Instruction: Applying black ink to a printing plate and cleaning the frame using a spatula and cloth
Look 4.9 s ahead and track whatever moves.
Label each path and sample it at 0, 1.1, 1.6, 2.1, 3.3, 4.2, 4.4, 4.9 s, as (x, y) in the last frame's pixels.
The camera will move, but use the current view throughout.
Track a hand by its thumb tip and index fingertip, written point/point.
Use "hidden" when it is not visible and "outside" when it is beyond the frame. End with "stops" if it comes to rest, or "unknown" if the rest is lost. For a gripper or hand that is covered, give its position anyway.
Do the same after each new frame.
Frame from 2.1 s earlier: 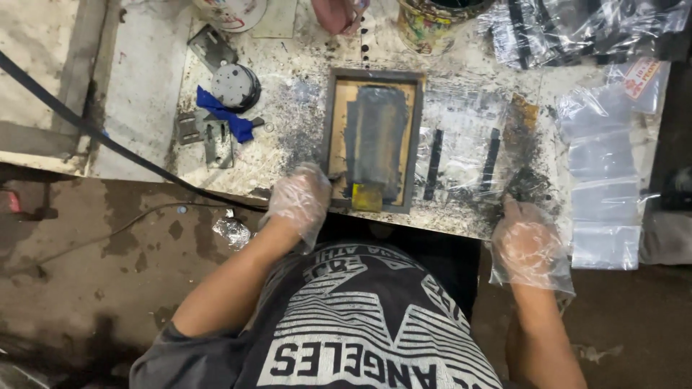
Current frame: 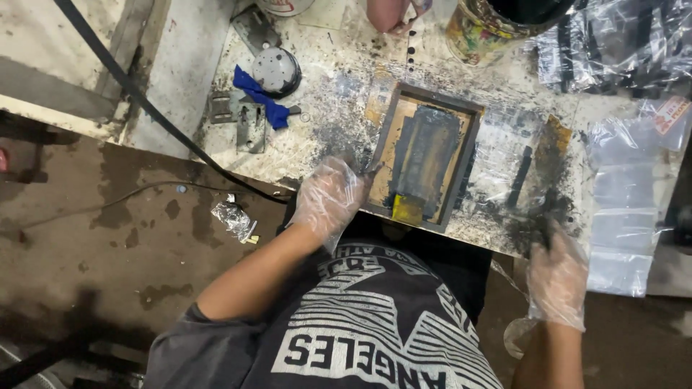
small yellow squeegee: (408, 209) (431, 160) (434, 120) (433, 130) (415, 194) (412, 203) (419, 195) (425, 165)
left hand: (363, 177)/(352, 162) (358, 197)/(375, 170) (363, 188)/(379, 170) (370, 185)/(380, 172) (377, 191)/(385, 174) stops
right hand: (544, 240)/(548, 220) (436, 175)/(436, 169) (448, 138)/(446, 125) (450, 145)/(448, 146) (450, 206)/(452, 211) (431, 221)/(436, 226) (441, 213)/(445, 217) (432, 183)/(432, 184)

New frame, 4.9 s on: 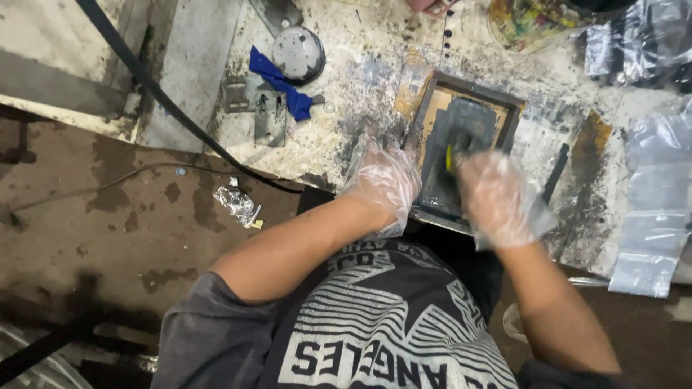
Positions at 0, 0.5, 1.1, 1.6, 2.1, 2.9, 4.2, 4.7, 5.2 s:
small yellow squeegee: (453, 160) (459, 126) (446, 182) (459, 113) (447, 160) (464, 111) (436, 204) (459, 121) (437, 195)
left hand: (403, 186)/(410, 169) (402, 186)/(408, 169) (402, 186)/(411, 163) (407, 186)/(413, 167) (418, 186)/(421, 166) (417, 191)/(423, 160) (412, 191)/(417, 161) (414, 191)/(421, 162) (405, 186)/(417, 150)
right hand: (457, 177)/(457, 179) (461, 145)/(458, 144) (462, 189)/(454, 182) (469, 131)/(465, 126) (461, 168)/(457, 165) (477, 135)/(475, 124) (454, 218)/(453, 217) (468, 150)/(467, 142) (455, 210)/(452, 203)

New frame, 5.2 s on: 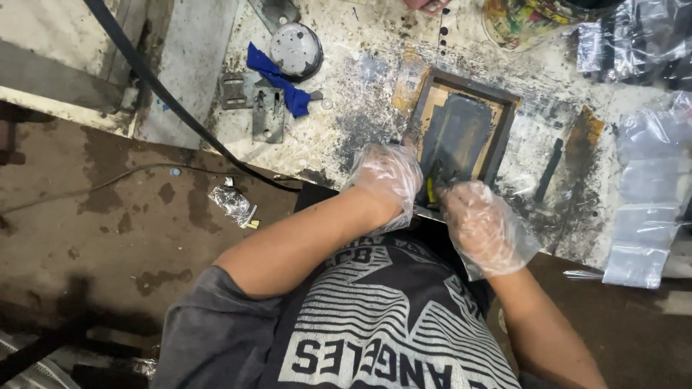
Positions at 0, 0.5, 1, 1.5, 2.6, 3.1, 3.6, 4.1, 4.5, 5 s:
wooden screen printing frame: (458, 145) (459, 146) (457, 144) (459, 149) (459, 147) (455, 145) (447, 148) stops
small yellow squeegee: (432, 191) (447, 172) (447, 143) (459, 103) (429, 208) (437, 209) stops
left hand: (401, 181)/(413, 145) (407, 185)/(418, 161) (412, 185)/(419, 162) (414, 188)/(422, 154) (415, 186)/(418, 156) (397, 181)/(396, 158) (364, 164)/(364, 151) (390, 180)/(375, 186) (387, 175)/(376, 179) (382, 187)/(379, 168)
right hand: (451, 205)/(447, 199) (465, 188)/(460, 176) (462, 166)/(450, 153) (462, 131)/(455, 125) (433, 228)/(437, 214) (440, 246)/(455, 213) (604, 256)/(591, 233) (536, 230)/(540, 217) (590, 239)/(596, 231) (591, 276)/(572, 251)

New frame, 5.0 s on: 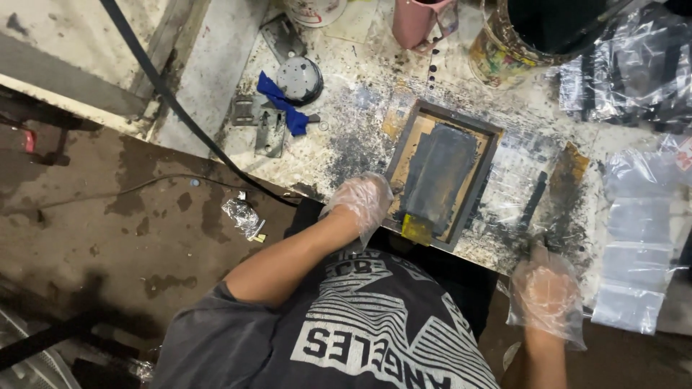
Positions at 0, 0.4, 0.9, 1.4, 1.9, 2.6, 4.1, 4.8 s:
wooden screen printing frame: (441, 175) (435, 166) (330, 95) (337, 95) (329, 96) stops
clear plastic sheet with black stripes: (504, 191) (504, 191) (504, 191) (504, 191) (504, 191) (487, 191) (519, 188) outside
left hand: (375, 206)/(375, 188) (378, 180)/(366, 204) (273, 139)/(268, 129) (279, 125)/(267, 129) (375, 198)/(373, 167) (391, 193)/(397, 173) (404, 162)/(424, 138) (435, 130)/(448, 129)
right hand: (563, 304)/(547, 278) (565, 304)/(544, 280) (546, 276)/(537, 275) (558, 265)/(545, 263) (573, 230)/(586, 214) (554, 213)/(564, 212) (662, 185)/(654, 197) outside

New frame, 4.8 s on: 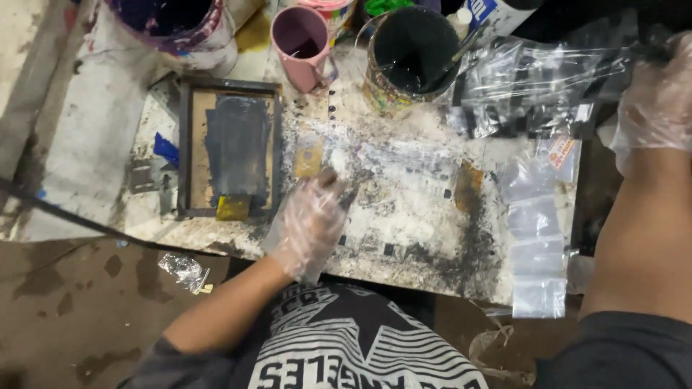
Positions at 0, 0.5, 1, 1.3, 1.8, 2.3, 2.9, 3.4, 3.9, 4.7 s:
clear plastic sheet with black stripes: (546, 78) (533, 96) (523, 110) stops
blank clear plastic sheet: (535, 232) (535, 232) (535, 232) (535, 232) (535, 232) (531, 243) (553, 244) (528, 257) (500, 294) (401, 200)
left hand: (333, 179)/(339, 182) (299, 185)/(324, 167) (336, 218)/(328, 191) (342, 240)/(344, 205) (385, 243)/(396, 241) (394, 188)/(409, 175) (475, 212)/(486, 193) (428, 221)/(435, 230) (424, 260)/(453, 266) (310, 193)/(323, 172)

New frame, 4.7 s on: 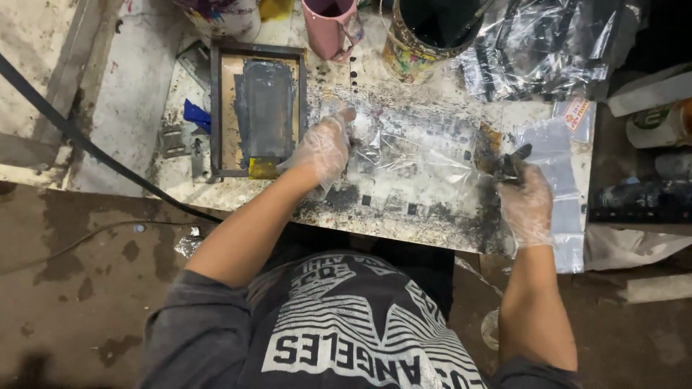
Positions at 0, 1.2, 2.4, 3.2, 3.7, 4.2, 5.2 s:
left hand: (335, 148)/(346, 129) (340, 143)/(340, 130) (317, 115)/(320, 102) (327, 178)/(335, 114) (322, 114)/(318, 110) (366, 200)/(354, 167) (376, 205)/(369, 165)
right hand: (499, 183)/(508, 166) (492, 193)/(501, 183) (494, 199)/(503, 187) (505, 196)/(507, 184) (495, 203)/(514, 192) (497, 205)/(511, 192) (471, 194)/(477, 185)

